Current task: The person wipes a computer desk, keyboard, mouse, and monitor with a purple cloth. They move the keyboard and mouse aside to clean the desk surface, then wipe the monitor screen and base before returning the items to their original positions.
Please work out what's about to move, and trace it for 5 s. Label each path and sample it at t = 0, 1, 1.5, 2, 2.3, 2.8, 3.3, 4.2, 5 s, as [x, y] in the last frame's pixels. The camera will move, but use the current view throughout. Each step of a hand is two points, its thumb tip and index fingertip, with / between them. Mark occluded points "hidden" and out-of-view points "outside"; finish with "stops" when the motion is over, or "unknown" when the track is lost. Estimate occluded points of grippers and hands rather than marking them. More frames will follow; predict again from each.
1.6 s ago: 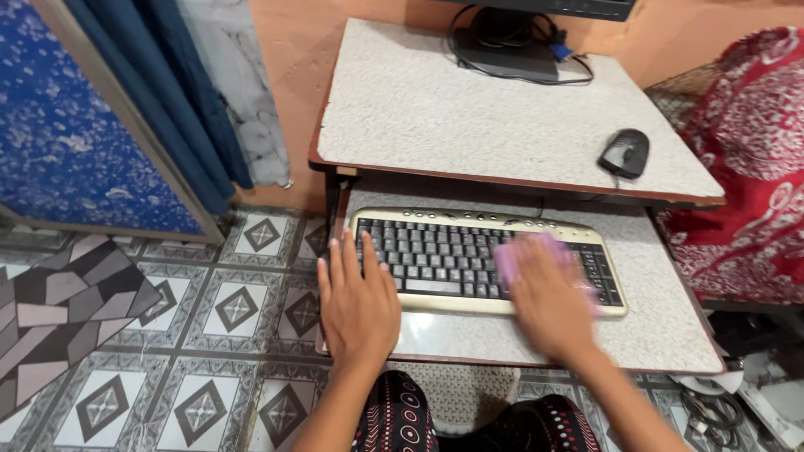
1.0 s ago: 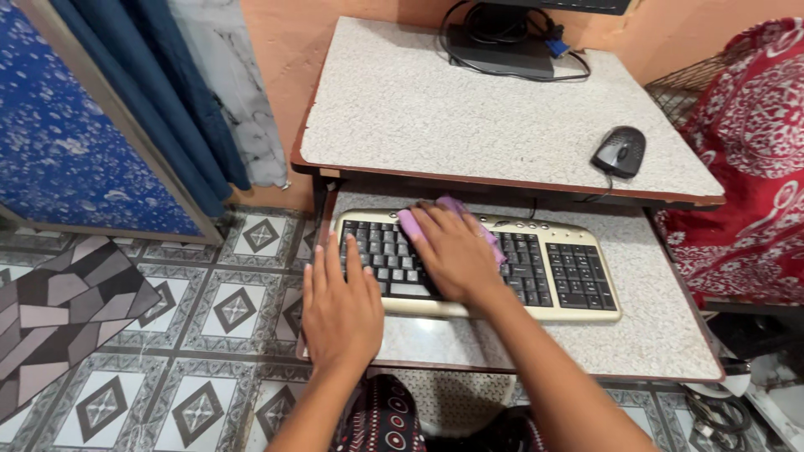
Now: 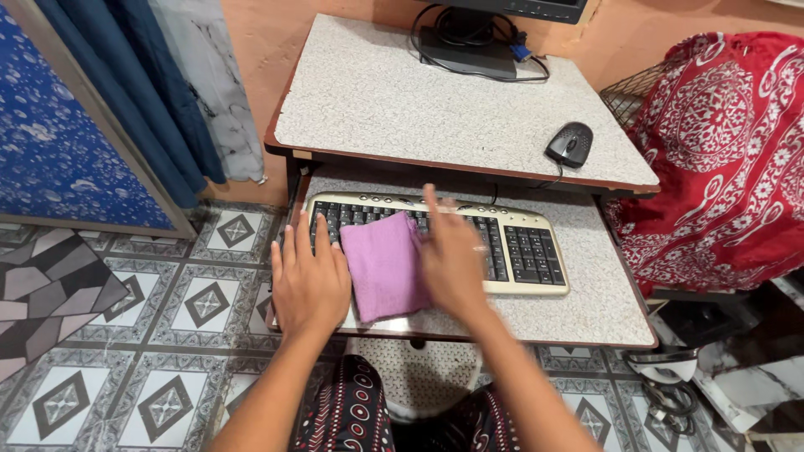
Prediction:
purple cloth: [384, 265] [436, 223] [325, 237] [486, 249] [484, 265] [444, 244] [545, 239] [483, 226] [587, 274]
left hand: [336, 248]/[317, 216] [476, 234]/[451, 189] [358, 250]/[332, 213] [526, 270]/[494, 233] [411, 243]/[392, 204] [404, 249]/[387, 208] stops
right hand: [429, 235]/[432, 192] [510, 260]/[517, 224] [512, 263]/[518, 227] [519, 262]/[516, 228] [523, 258]/[524, 235] [426, 258]/[442, 221] [536, 241]/[553, 219] [482, 248]/[454, 211] [570, 304]/[577, 268]

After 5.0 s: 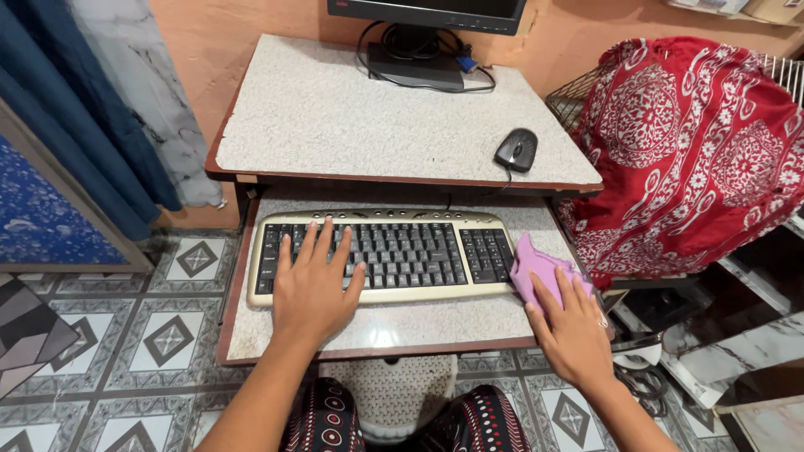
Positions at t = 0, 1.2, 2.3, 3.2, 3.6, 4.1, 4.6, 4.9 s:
purple cloth: [545, 274] [412, 233] [524, 250] [522, 259] [515, 267] [606, 282] [596, 275] [555, 264]
black computer mouse: [516, 149] [516, 149] [516, 149] [516, 149] [524, 142] [583, 194] [543, 259] [543, 259]
left hand: [360, 262]/[345, 226] [355, 263]/[343, 229] [354, 258]/[343, 222] [394, 239]/[391, 211] [548, 162]/[509, 141] [550, 209]/[574, 173] [508, 247]/[535, 232] [527, 267]/[524, 239]
right hand: [531, 304]/[535, 268] [412, 256]/[417, 227] [499, 271]/[523, 251] [523, 259]/[532, 274] [521, 263]/[539, 255] [622, 278]/[613, 291] [605, 272]/[611, 275] [530, 249]/[551, 226]

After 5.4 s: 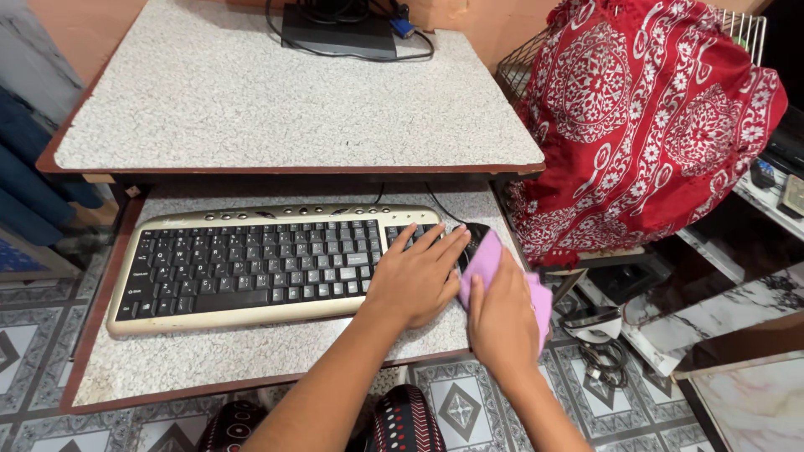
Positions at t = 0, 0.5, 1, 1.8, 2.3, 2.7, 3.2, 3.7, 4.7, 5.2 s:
purple cloth: [502, 286] [494, 237] [513, 298] [548, 278] [505, 239] [510, 170] [393, 157] [459, 145] [448, 172] [300, 140]
left hand: [455, 275]/[462, 233] [457, 268]/[456, 241] [455, 274]/[463, 237] [488, 298]/[465, 230] [392, 241]/[412, 202] [262, 150]/[256, 113] [270, 167]/[265, 129] [262, 170]/[264, 134] [259, 161]/[257, 133] [265, 162]/[259, 132]
right hand: [477, 278]/[505, 249] [478, 215]/[481, 216] [485, 283]/[514, 263] [555, 279]/[565, 275] [514, 233]/[513, 205] [513, 156]/[536, 156] [361, 146]/[388, 130] [432, 153]/[452, 127] [463, 151]/[492, 128] [296, 136]/[316, 112]

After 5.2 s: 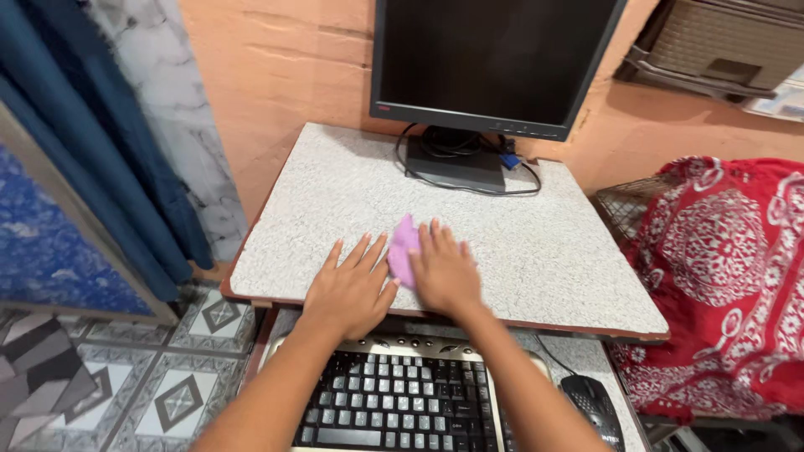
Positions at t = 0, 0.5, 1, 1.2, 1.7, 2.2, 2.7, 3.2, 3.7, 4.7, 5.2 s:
purple cloth: [417, 255] [590, 260] [407, 288] [412, 276] [570, 266] [501, 247] [494, 251] [359, 257] [359, 257] [367, 256] [309, 222]
left hand: [396, 284]/[390, 252] [395, 280]/[392, 243] [362, 285]/[362, 250] [346, 275]/[332, 232] [330, 255]/[308, 222] [324, 259]/[308, 225] [324, 245]/[306, 218] [341, 249]/[310, 217] [330, 253]/[332, 213] [413, 282]/[413, 248] [350, 238]/[353, 209]
right hand: [415, 252]/[432, 228] [581, 259]/[603, 244] [398, 284]/[416, 252] [403, 281]/[399, 255] [549, 263]/[566, 244] [489, 250]/[502, 229] [479, 255]/[496, 233] [480, 262]/[492, 235] [511, 279]/[524, 249] stops

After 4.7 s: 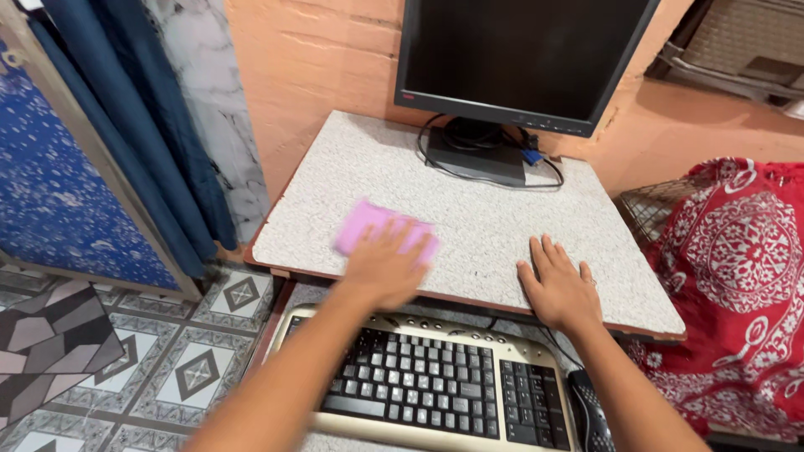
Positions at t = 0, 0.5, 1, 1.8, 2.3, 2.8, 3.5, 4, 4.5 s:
purple cloth: [384, 236] [330, 200] [492, 221] [335, 215] [419, 215] [431, 202] [413, 203] [579, 225] [494, 236]
left hand: [428, 263]/[430, 231] [368, 218]/[373, 191] [532, 250]/[534, 225] [378, 233]/[374, 200] [452, 242]/[457, 212] [418, 209]/[435, 195] [392, 221]/[385, 194] [404, 221]/[387, 191] [408, 221]/[392, 189]
right hand: [522, 268]/[537, 239] [526, 264]/[536, 237] [534, 263]/[540, 232] [534, 269]/[542, 240] [536, 272]/[545, 243] [534, 272]/[544, 242] [391, 221]/[392, 194] [559, 235]/[570, 213] [461, 246]/[485, 221]

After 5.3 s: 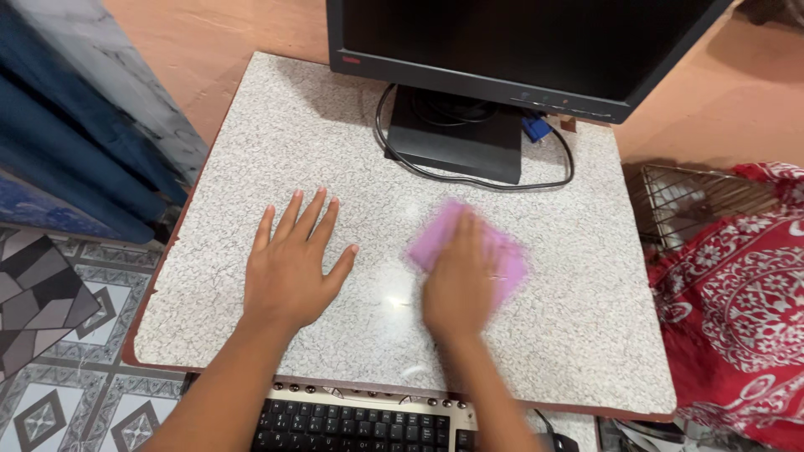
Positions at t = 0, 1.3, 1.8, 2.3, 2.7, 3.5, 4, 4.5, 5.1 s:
purple cloth: [467, 255] [629, 312] [593, 298] [566, 186] [606, 177] [617, 223] [649, 325] [568, 340] [343, 275]
left hand: [352, 249]/[333, 201] [381, 255]/[368, 202] [523, 262]/[508, 201] [525, 262]/[509, 200] [519, 265]/[507, 205] [517, 263]/[504, 205] [508, 250]/[493, 208] [322, 276]/[327, 219] [298, 294]/[313, 224]
right hand: [457, 260]/[466, 206] [608, 313]/[632, 272] [561, 301]/[584, 257] [540, 188]/[568, 151] [584, 183]/[599, 145] [605, 238]/[625, 195] [630, 345]/[661, 302] [525, 318]/[581, 305] [471, 246]/[517, 205]

